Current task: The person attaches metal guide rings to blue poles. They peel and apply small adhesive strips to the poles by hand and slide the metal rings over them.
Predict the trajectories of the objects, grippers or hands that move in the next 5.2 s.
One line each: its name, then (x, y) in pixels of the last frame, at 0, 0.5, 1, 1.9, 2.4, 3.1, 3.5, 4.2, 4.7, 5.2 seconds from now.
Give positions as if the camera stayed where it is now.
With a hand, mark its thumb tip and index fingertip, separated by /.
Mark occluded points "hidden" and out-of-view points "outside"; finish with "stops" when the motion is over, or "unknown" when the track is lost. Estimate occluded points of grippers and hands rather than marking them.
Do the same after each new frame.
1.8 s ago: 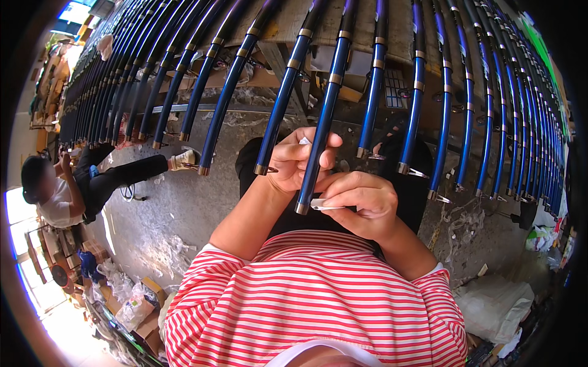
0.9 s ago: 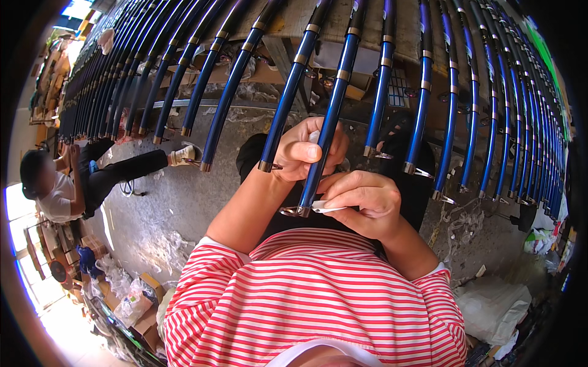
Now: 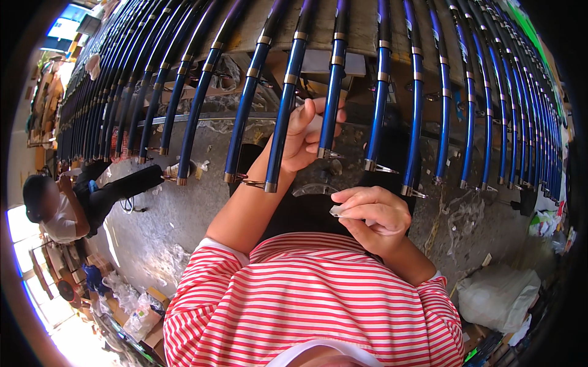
blue telescopic pole: (337, 61) (337, 71) (334, 74) (335, 76) (331, 76) (328, 67) stops
blue telescopic pole: (384, 66) (384, 66) (384, 66) (384, 66) (384, 66) (381, 74) (383, 76) (384, 78) (388, 79) (393, 79)
small folded white strip: (337, 211) (336, 212) (327, 209) (325, 212) (322, 210) (379, 206) (389, 207) (358, 216) stops
small whitish adhesive pad: (315, 124) (307, 148) (305, 154) (307, 153) (307, 152) (347, 132) (348, 139) (339, 151) (342, 151) (347, 151)
left hand: (305, 97)/(338, 102) (301, 154)/(333, 150) (301, 164)/(334, 154) (303, 164)/(326, 161) (307, 166)/(313, 163) (340, 104)/(369, 112) (346, 136)/(371, 138) (339, 159)/(357, 159) (346, 163)/(356, 163) (356, 166)/(353, 163)
right hand: (340, 215)/(343, 213) (337, 214)/(342, 212) (329, 213)/(334, 209) (327, 213)/(329, 209) (324, 213)/(327, 208) (377, 212)/(384, 211) (385, 213)/(393, 210) (360, 218)/(363, 213) stops

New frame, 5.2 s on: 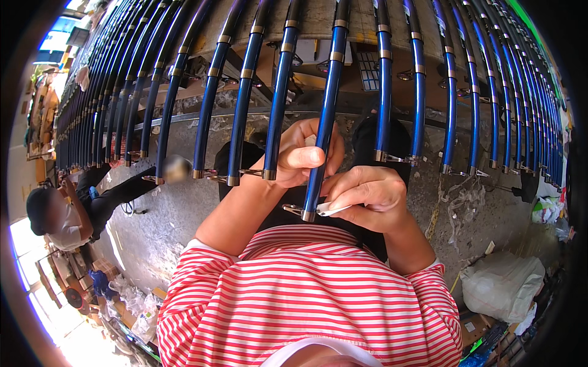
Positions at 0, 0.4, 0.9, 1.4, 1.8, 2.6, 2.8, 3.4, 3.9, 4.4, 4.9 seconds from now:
blue telescopic pole: (337, 57) (331, 57) (332, 58) (329, 57) (327, 54) (321, 57) stops
small folded white strip: (327, 209) (334, 197) (328, 204) (321, 205) (396, 205) hidden hidden hidden hidden hidden hidden
small whitish adhesive pad: (311, 140) hidden hidden hidden hidden (320, 176) (325, 174) (340, 168) (363, 201) (369, 213) (372, 219)
left hand: (317, 155)/(321, 153) (301, 134)/(327, 143) (300, 135)/(331, 144) (301, 137)/(326, 145) (286, 107)/(316, 132) (327, 150)/(339, 164) (314, 153)/(328, 163) (335, 148)/(354, 149) (352, 176)/(376, 174) (360, 187)/(386, 190) (363, 191)/(384, 197)
right hand: (331, 212)/(332, 206) (335, 202)/(339, 198) (332, 208)/(336, 205) (327, 208)/(329, 205) (398, 207)/(401, 199) (331, 199)/(337, 181) (314, 195)/(318, 178) (352, 181)/(344, 169) (374, 215)/(369, 212) (381, 225)/(382, 217) (389, 224)/(382, 221)

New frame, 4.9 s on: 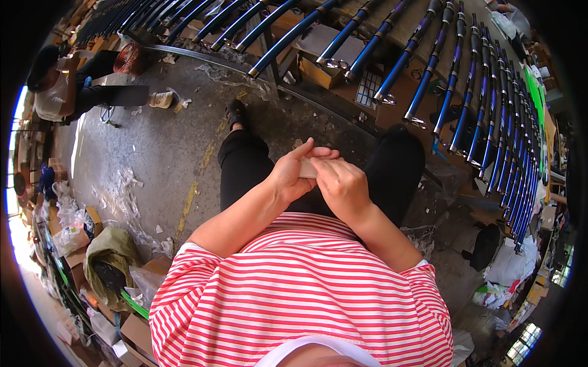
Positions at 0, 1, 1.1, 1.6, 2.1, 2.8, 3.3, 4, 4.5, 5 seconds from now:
blue telescopic pole: (361, 16) (361, 16) (361, 16) (361, 16) (360, 12) (358, 12) (359, 12) (358, 7) (349, 6) (346, 6)
small folded white strip: hidden (316, 153) (312, 148) (308, 107) (328, 106) (314, 105) (311, 106) (307, 113) (302, 109) (301, 112)
small whitish adhesive pad: (308, 169) hidden hidden hidden (314, 65) (301, 84) (301, 83) (306, 68) (298, 82) (300, 71)
left hand: (309, 139)/(326, 150) (311, 153)/(306, 145) (307, 157)/(310, 147) (288, 87)/(298, 87) (320, 46)/(346, 53) (307, 66)/(336, 69) (306, 66)/(332, 71) (312, 71)/(324, 81) (301, 62)/(334, 83) (304, 71)/(317, 85)
right hand: (321, 172)/(315, 162) (320, 163)/(322, 154) (319, 154)/(320, 148) (310, 116)/(316, 111) (324, 118)/(332, 108) (315, 115)/(322, 108) (311, 115)/(320, 109) (309, 120)/(317, 113) (305, 117)/(312, 110) (304, 119)/(309, 113)

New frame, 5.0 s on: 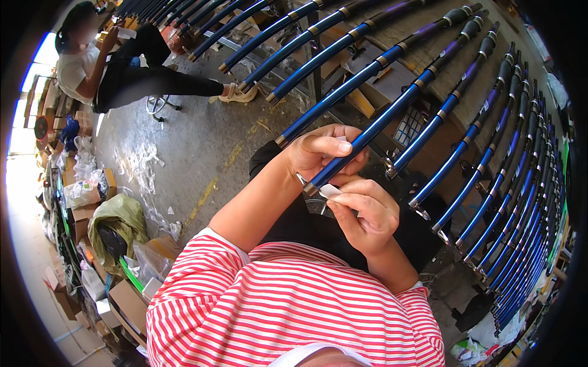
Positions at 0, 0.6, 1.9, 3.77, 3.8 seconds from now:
blue telescopic pole: (442, 115) (442, 115) (452, 120) stops
small folded white strip: (329, 191) (327, 191) (372, 207) (358, 213) (359, 213)
small whitish adhesive pad: (340, 140) (340, 143) hidden (382, 154) (382, 154)
left hand: (344, 146)/(355, 159) (350, 157)/(358, 154) (379, 149)/(412, 158) (381, 161)/(398, 168) (381, 161)/(398, 168)
right hand: (331, 200)/(337, 196) (328, 200)/(335, 196) (368, 214)/(379, 212) (357, 218)/(366, 217) (357, 218)/(366, 217)

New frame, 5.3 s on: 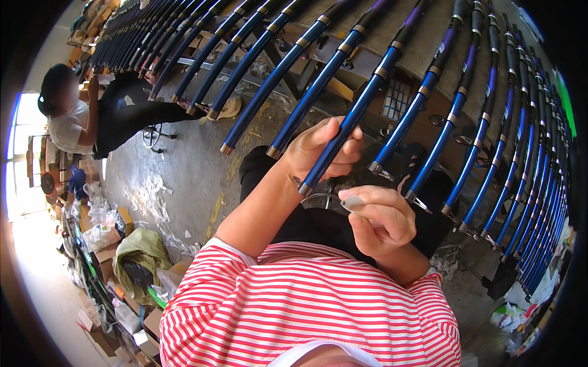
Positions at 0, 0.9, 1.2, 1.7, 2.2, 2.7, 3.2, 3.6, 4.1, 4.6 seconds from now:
blue telescopic pole: (424, 92) (441, 99) (439, 99) (438, 98) (442, 100) (446, 102) (436, 97) (431, 96) stops
blue telescopic pole: (452, 118) (452, 118) (452, 118) (452, 118) (452, 118) (452, 118) (452, 118) (454, 119) (463, 125) (469, 128)
small folded white strip: (352, 203) (378, 200) (371, 202) (364, 204) (363, 206) (362, 208) (392, 218) (413, 229) (402, 217) (394, 218)
small whitish adhesive pad: hidden hidden hidden hidden (370, 145) (378, 147) hidden hidden hidden (403, 161)
left hand: (325, 120)/(359, 133) (367, 137)/(399, 140) (364, 145)/(398, 147) (364, 146)/(393, 148) (372, 153)/(394, 156) (378, 161)/(383, 161) (369, 138)/(402, 140) (419, 126)/(437, 142) (404, 155)/(431, 159) (400, 166)/(423, 173)
right hand: (344, 210)/(352, 205) (374, 209)/(384, 207) (368, 210)/(377, 208) (361, 210)/(371, 208) (362, 212)/(372, 210) (361, 214)/(371, 212) (390, 223)/(396, 223) (406, 232)/(418, 234) (400, 224)/(409, 221) (391, 224)/(402, 223)

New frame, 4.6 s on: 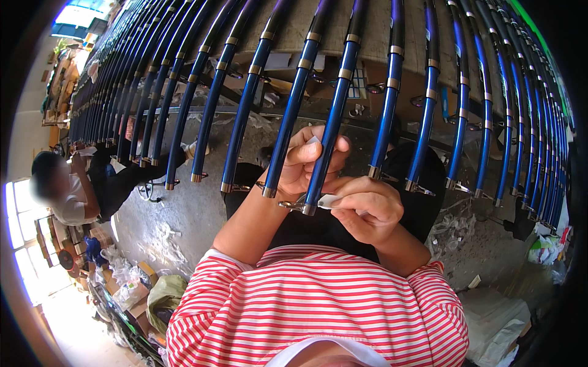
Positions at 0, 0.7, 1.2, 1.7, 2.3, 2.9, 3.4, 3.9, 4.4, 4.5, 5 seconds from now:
blue telescopic pole: (393, 83) (393, 83) (393, 83) (393, 83) (393, 83) (390, 85) (399, 88) (392, 86) (396, 89) (397, 90) (403, 98)
small folded white strip: (329, 201) (326, 206) (353, 213) (362, 218) (378, 203) (399, 217) (379, 217) (369, 216) (369, 219) (370, 220) (367, 225)
small whitish adhesive pad: (313, 141) (316, 140) (308, 158) hidden hidden hidden hidden (348, 171) (352, 167) (353, 166) (358, 161)
left hand: (310, 147)/(345, 144) (311, 152)/(328, 153) (304, 135)/(321, 152) (357, 222)/(361, 217) (372, 202)/(374, 197) (355, 97)/(388, 92) (346, 147)/(379, 146) (347, 151)/(381, 137) (355, 158)/(384, 146) (358, 162)/(386, 151) (372, 169)/(370, 162)
right hand: (329, 208)/(337, 203) (328, 210)/(334, 206) (345, 217)/(356, 215) (363, 223)/(369, 225) (377, 206)/(384, 205) (399, 223)/(409, 219) (379, 221)/(388, 217) (370, 219)/(377, 215) (372, 223)/(379, 219) (372, 225)/(379, 219) (372, 229)/(378, 224)

